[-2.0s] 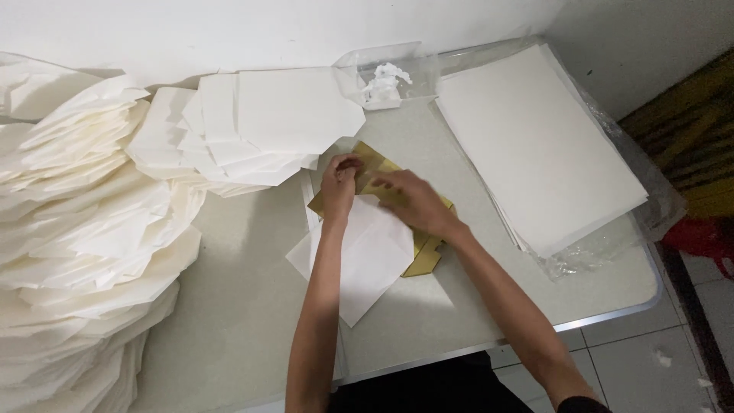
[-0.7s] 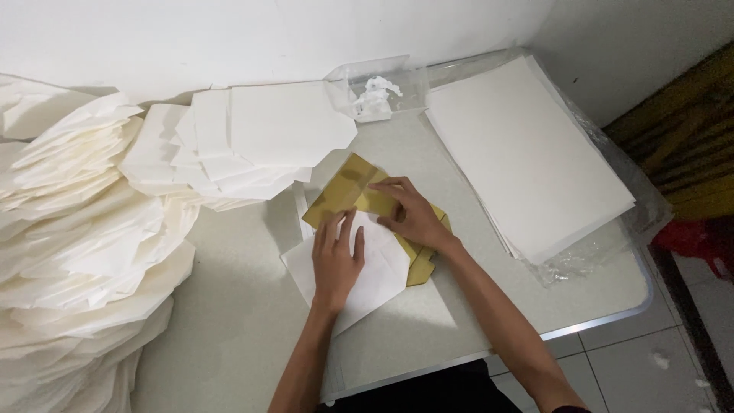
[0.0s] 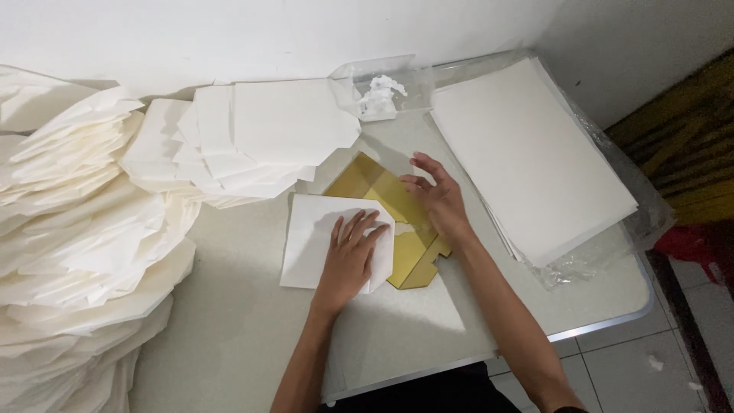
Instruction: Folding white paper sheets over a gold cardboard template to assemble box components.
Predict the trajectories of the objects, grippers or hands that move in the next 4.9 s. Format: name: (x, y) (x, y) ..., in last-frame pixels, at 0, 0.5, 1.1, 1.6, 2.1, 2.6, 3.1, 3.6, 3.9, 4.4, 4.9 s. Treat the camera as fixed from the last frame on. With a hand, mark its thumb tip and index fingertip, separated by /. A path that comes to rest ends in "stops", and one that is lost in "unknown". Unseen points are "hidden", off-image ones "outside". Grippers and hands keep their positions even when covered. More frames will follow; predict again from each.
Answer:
left hand: (370, 247)/(389, 228) (382, 251)/(386, 233) (390, 252)/(372, 209) (394, 254)/(372, 207) (393, 253)/(370, 206) (394, 252)/(371, 205) (394, 253)/(370, 206) (396, 255)/(372, 206) (396, 254)/(370, 203) (396, 247)/(363, 202) (379, 234)/(355, 201)
right hand: (410, 185)/(416, 155) (380, 214)/(379, 184) (376, 234)/(378, 174) (371, 236)/(377, 172) (382, 225)/(382, 172) (381, 239)/(377, 177) (385, 227)/(377, 179) (369, 222)/(382, 168) (371, 207)/(382, 169) (382, 214)/(380, 185) (376, 219)/(377, 180)

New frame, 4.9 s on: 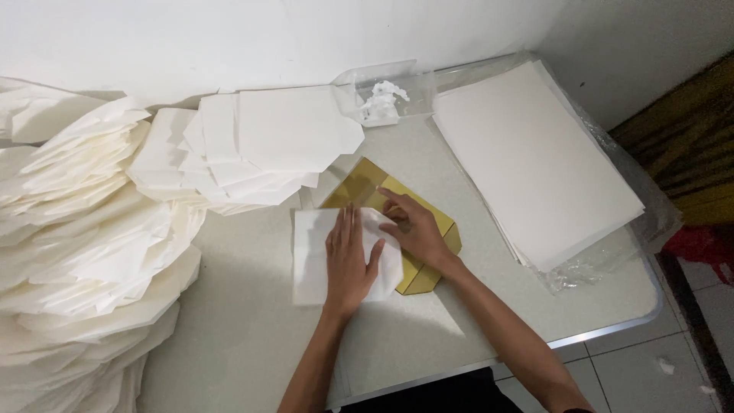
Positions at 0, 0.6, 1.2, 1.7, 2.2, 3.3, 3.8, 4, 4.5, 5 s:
folded white paper sleeve: (346, 256) (383, 271) (379, 257) (379, 234) (357, 215) (350, 216) (361, 238) (362, 233) (366, 227) (375, 216)
left hand: (383, 240)/(359, 208) (354, 232)/(350, 235) (327, 231)/(326, 231) (320, 222)/(312, 212) (325, 218)/(329, 224) (357, 235)/(346, 211) (410, 257)/(397, 221) (404, 251)/(393, 222) (364, 237)/(352, 213) (338, 232)/(315, 208)
right hand: (380, 225)/(380, 187) (392, 218)/(393, 181) (401, 206)/(408, 173) (414, 188)/(427, 165) (399, 205)/(414, 166) (394, 209)/(402, 179) (399, 213)/(421, 166) (400, 215)/(427, 162) (402, 209)/(444, 155) (414, 198)/(456, 154)

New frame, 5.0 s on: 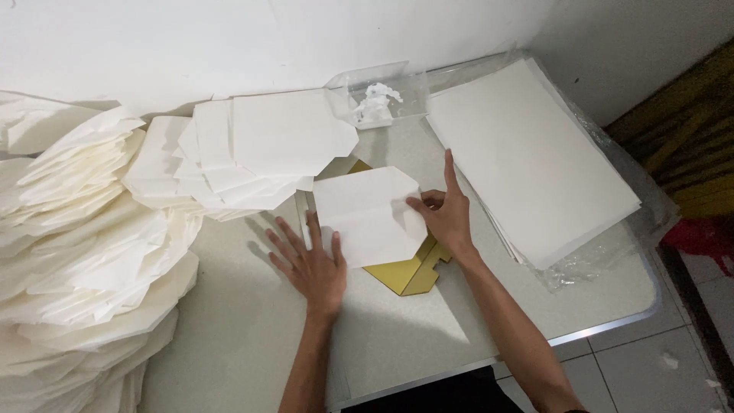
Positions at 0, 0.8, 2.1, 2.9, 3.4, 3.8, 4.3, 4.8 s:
folded white paper sleeve: (369, 218) (350, 214) (345, 213) (373, 196) (364, 198) (360, 199) (347, 197) (364, 196)
left hand: (334, 235)/(310, 211) (375, 249)/(379, 245) (370, 248)/(371, 251) (347, 236)/(349, 235) (364, 245)/(368, 247) (343, 236)/(351, 241) (327, 233)/(331, 236) (322, 230)/(316, 221)
right hand: (408, 199)/(449, 154) (402, 206)/(418, 165) (389, 232)/(374, 214) (390, 233)/(385, 205) (375, 243)/(368, 218) (384, 235)/(382, 206) (423, 203)/(428, 178) (388, 233)/(380, 214)

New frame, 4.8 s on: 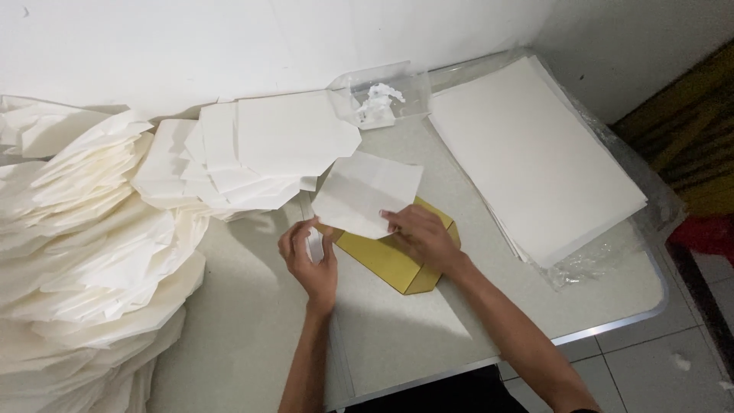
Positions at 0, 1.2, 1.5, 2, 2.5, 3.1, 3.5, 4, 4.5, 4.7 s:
gold cardboard template: (385, 225) (385, 225) (385, 225) (384, 227) (389, 234) (385, 222) (391, 229) (394, 239) stops
folded white paper sleeve: (366, 195) (377, 210) (369, 214) (397, 190) (327, 174) (192, 157) (212, 146) stops
left hand: (325, 228)/(319, 220) (341, 233)/(337, 216) (336, 248)/(347, 233) (383, 245)/(382, 213) (374, 239)/(370, 218) (380, 248)/(370, 216) (391, 268)/(382, 223) (406, 274)/(403, 239) (397, 246)/(386, 215) (382, 236)/(367, 203)
right hand: (391, 232)/(382, 213) (420, 190)/(438, 154) (426, 180)/(443, 151) (408, 212)/(416, 189) (332, 194)/(350, 143) (180, 166)/(196, 119) (286, 194)/(267, 173) (458, 178)/(479, 140) (459, 180)/(461, 155) (439, 199)/(453, 156)

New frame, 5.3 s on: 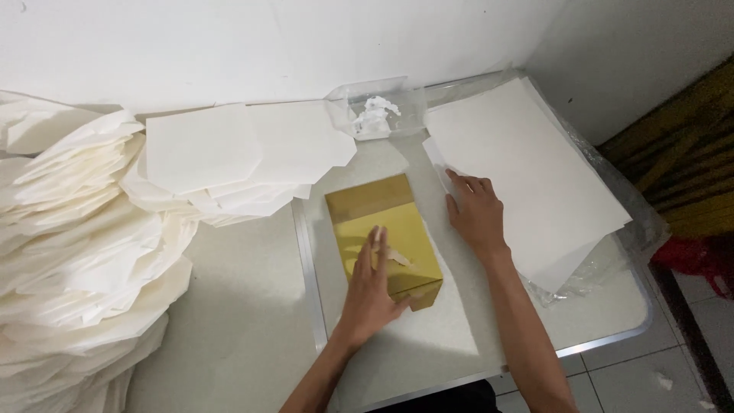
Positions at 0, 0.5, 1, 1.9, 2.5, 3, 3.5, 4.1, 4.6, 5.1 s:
gold cardboard template: (383, 243) (383, 237) (382, 226) (402, 234) (375, 217) (376, 224) stops
white paper sheet: (526, 181) (528, 183) (495, 208) (383, 250) (369, 264) (376, 263) (372, 255) stops
left hand: (411, 296)/(385, 227) (400, 298)/(405, 285) (375, 300)/(386, 289) (410, 289)/(419, 279) (337, 240)/(321, 216) (350, 243)/(329, 221) (340, 238)/(325, 214) (338, 245)/(324, 216) stops
right hand: (450, 197)/(450, 173) (454, 194)/(454, 165) (422, 215)/(418, 179) (440, 197)/(472, 151) (413, 212)/(425, 173) (409, 209)/(417, 180) (406, 214)/(411, 182) (403, 219)/(416, 175) (401, 221)/(417, 173) (401, 221)/(410, 178)

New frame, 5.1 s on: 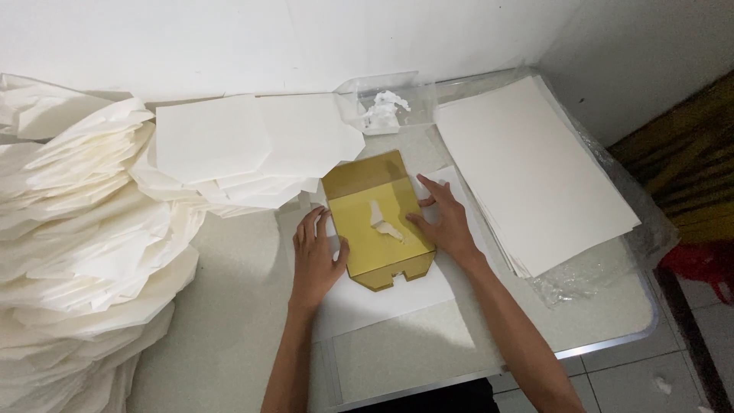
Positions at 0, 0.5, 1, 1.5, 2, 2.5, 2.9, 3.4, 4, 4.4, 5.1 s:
left hand: (343, 241)/(331, 211) (342, 240)/(331, 211) (341, 241)/(331, 211) (352, 239)/(332, 210) (385, 259)/(375, 222) (384, 259)/(373, 222) (381, 256)/(373, 222) (327, 236)/(326, 213) (333, 242)/(330, 208) stops
right hand: (407, 218)/(417, 175) (406, 217)/(417, 177) (406, 218)/(416, 176) (442, 205)/(454, 173) (410, 226)/(411, 169) (396, 227)/(386, 200) (396, 229)/(375, 207) (381, 234)/(372, 205) (385, 231)/(377, 202) (382, 253)/(375, 211) (399, 239)/(379, 206)

